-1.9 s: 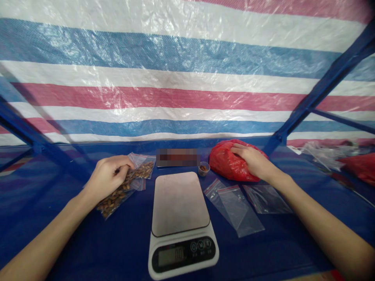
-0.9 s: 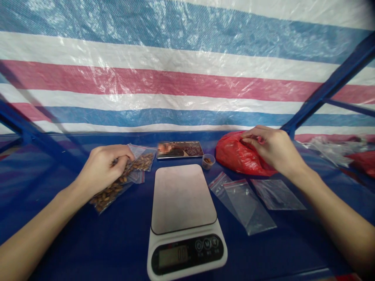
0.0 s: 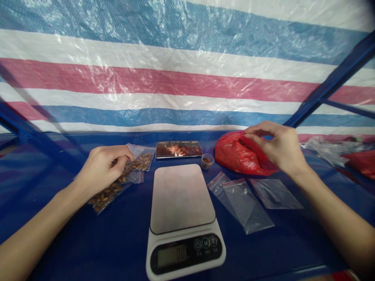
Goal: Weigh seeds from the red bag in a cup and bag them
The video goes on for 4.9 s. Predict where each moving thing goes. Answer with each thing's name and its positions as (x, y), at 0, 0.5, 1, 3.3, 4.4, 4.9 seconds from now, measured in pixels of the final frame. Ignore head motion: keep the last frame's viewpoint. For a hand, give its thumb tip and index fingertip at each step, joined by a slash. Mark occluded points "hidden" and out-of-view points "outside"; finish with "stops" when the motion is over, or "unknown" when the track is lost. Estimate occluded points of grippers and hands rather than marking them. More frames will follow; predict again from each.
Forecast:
right hand: (244, 135)/(244, 136) (206, 157)/(205, 159) (211, 158)/(206, 160) (258, 137)/(250, 133) (254, 145)/(244, 141) unknown

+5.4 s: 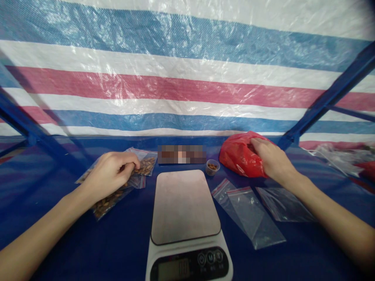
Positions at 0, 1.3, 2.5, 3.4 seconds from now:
right hand: (255, 150)/(247, 147) (257, 142)/(249, 144) (206, 163)/(204, 164) (214, 163)/(208, 164)

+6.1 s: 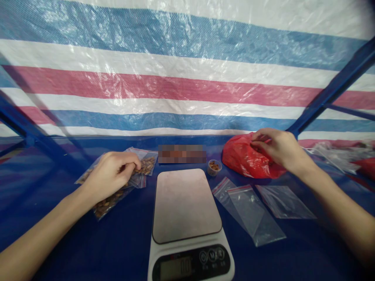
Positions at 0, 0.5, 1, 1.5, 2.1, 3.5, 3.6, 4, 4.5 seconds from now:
small clear plastic cup: (214, 168) (214, 168) (214, 168) (214, 168) (214, 168) (214, 168) (214, 168) (224, 174) (225, 173)
right hand: (254, 142)/(253, 143) (214, 160)/(218, 158) (213, 164)/(212, 166) (216, 163)/(212, 165) (222, 159)/(213, 148) (218, 167)/(210, 163) (217, 169)/(208, 166) (219, 165)/(217, 168) (257, 154)/(250, 156)

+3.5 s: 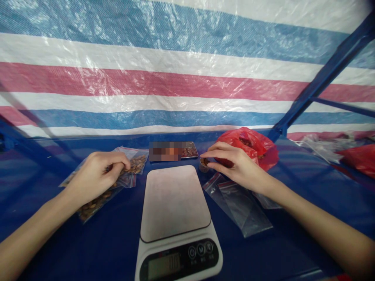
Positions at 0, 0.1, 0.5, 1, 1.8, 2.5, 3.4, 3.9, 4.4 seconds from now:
small clear plastic cup: (204, 165) (204, 165) (215, 169) stops
right hand: (208, 163)/(200, 160) (207, 165)/(198, 162) (209, 160)/(208, 164) (247, 148)/(241, 151) (241, 148)/(232, 149) (241, 151)/(232, 151) (240, 153)/(231, 150) (238, 151)/(227, 149) (236, 151)/(227, 150)

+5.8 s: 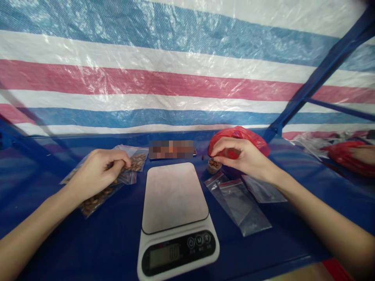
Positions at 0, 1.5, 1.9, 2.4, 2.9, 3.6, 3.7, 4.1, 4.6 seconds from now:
right hand: (213, 159)/(213, 158) (214, 159)/(214, 155) (213, 159)/(214, 156) (212, 163)/(214, 157) (215, 155)/(217, 155) (228, 210)/(226, 214) (225, 259)/(221, 266) (223, 280)/(216, 280) (211, 174)/(209, 146)

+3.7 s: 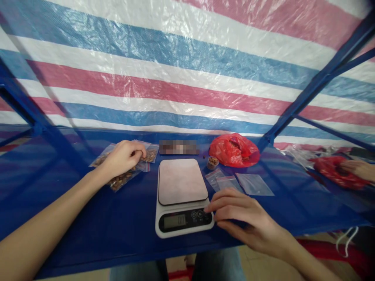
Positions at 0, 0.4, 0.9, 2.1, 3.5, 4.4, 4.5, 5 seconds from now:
empty clear zip bag: (230, 185) (230, 185) (230, 185) (234, 193) (181, 121) (181, 127) (180, 129) (175, 134)
left hand: (139, 153)/(144, 160) (138, 153)/(143, 159) (139, 151)/(143, 158) (139, 152)/(143, 158) (188, 122)/(184, 126) (181, 129)/(182, 128) (181, 131)/(183, 131) (172, 136)/(174, 136)
right hand: (219, 221)/(216, 224) (216, 238)/(211, 240) (211, 169)/(211, 146) (224, 183)/(226, 182) (186, 119)/(186, 121) (187, 131)/(173, 133) (186, 136)/(177, 138) (181, 137)/(173, 142)

